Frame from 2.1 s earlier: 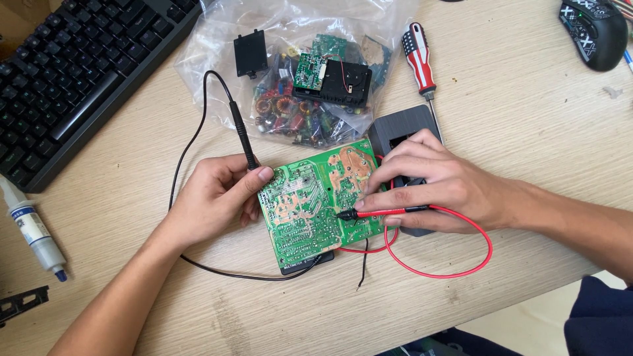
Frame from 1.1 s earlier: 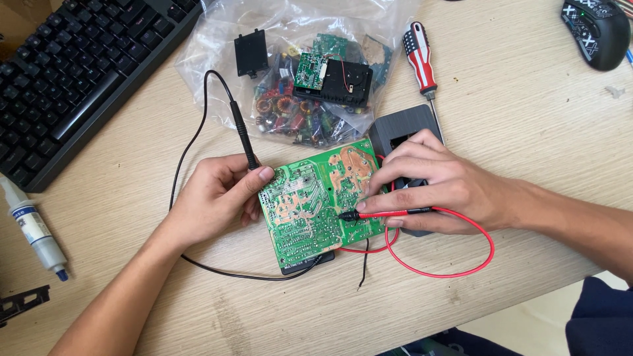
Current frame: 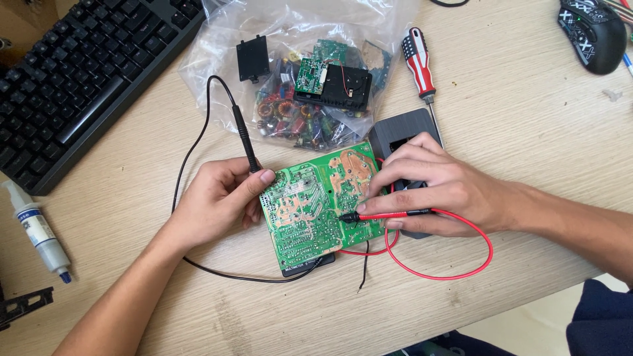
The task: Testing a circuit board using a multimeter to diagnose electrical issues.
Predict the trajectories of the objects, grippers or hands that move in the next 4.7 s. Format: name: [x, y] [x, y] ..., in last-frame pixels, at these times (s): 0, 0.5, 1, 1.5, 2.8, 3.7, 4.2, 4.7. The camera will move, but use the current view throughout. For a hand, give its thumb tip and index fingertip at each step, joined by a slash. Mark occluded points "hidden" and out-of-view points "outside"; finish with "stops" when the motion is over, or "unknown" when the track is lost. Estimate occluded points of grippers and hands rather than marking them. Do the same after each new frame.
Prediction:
red multimeter probe: [385, 216] [391, 218] [400, 208] [351, 224] [301, 233] [311, 242] [307, 238] [303, 236]
left hand: [273, 176]/[259, 201] [272, 174]/[257, 200] [281, 212]/[225, 231] [347, 233]/[320, 221] [327, 224]/[332, 211] [335, 234]/[339, 214] [328, 223]/[335, 204] [327, 221]/[332, 202]
right hand: [391, 227]/[363, 210] [394, 229]/[366, 215] [401, 218]/[380, 207] [350, 235]/[352, 214] [357, 242]/[339, 195] [357, 245]/[338, 195] [359, 248]/[337, 195] [363, 252]/[333, 169]

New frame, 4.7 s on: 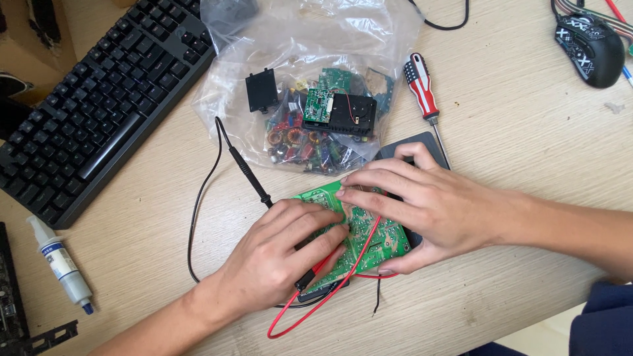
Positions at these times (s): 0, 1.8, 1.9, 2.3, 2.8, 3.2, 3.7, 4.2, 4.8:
left hand: [342, 249]/[345, 230] [346, 244]/[343, 227] [345, 245]/[344, 226] [344, 248]/[343, 227] [349, 253]/[345, 229] [348, 255]/[346, 233] [348, 259]/[351, 237] [348, 261]/[354, 237] [351, 263]/[353, 239]

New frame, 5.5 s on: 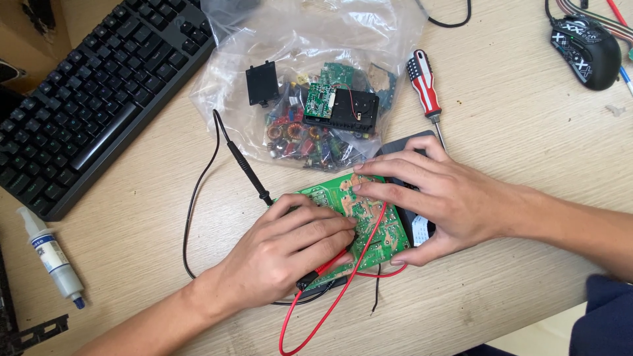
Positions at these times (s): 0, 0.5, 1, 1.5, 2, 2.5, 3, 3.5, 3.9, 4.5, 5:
red multimeter probe: [325, 266] [323, 265] [322, 265] [322, 264] [319, 260] [319, 261] [312, 248] stops
left hand: [351, 254]/[352, 234] [348, 250]/[348, 231] [348, 251]/[346, 232] [349, 250]/[346, 231] [348, 250]/[346, 231] [349, 250]/[343, 229] [343, 245]/[338, 220] stops
right hand: [390, 266]/[357, 190] [390, 265]/[357, 189] [389, 265]/[358, 192] [390, 265]/[359, 189] [390, 265]/[363, 191] [390, 265]/[359, 188] [390, 264]/[361, 190] [388, 263]/[382, 200] [388, 264]/[387, 203] [389, 263]/[382, 200] [389, 262]/[390, 205]

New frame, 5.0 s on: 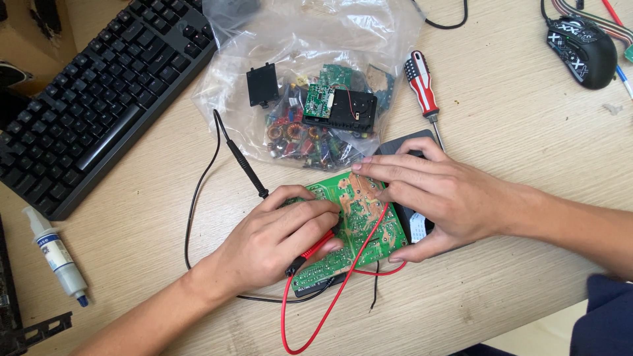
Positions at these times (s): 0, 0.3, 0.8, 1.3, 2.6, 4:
red multimeter probe: [313, 249] [315, 249] [344, 244] [379, 261] [416, 209] [414, 184]
left hand: [340, 240]/[336, 220] [342, 241]/[335, 220] [357, 230]/[337, 234] [382, 238]/[350, 239] [378, 267]/[358, 189] [379, 262]/[365, 177]
right hand: [388, 260]/[389, 203] [388, 260]/[384, 201] [386, 277]/[361, 233] [386, 262]/[374, 249] [399, 221]/[395, 209] [397, 188]/[391, 183]

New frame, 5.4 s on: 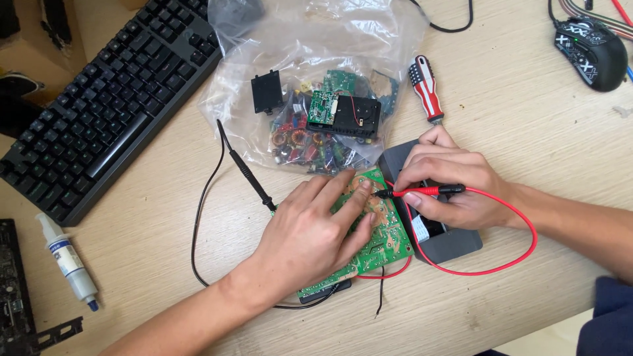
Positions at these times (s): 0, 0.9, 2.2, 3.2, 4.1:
red multimeter probe: [420, 191] [429, 186] [430, 183] stops
left hand: [374, 215]/[365, 187] [388, 238]/[375, 206] [394, 249]/[374, 199] [387, 238]/[368, 193] [388, 237]/[367, 191]
right hand: [404, 196]/[397, 189] [412, 191]/[406, 189] [413, 187]/[409, 186] stops

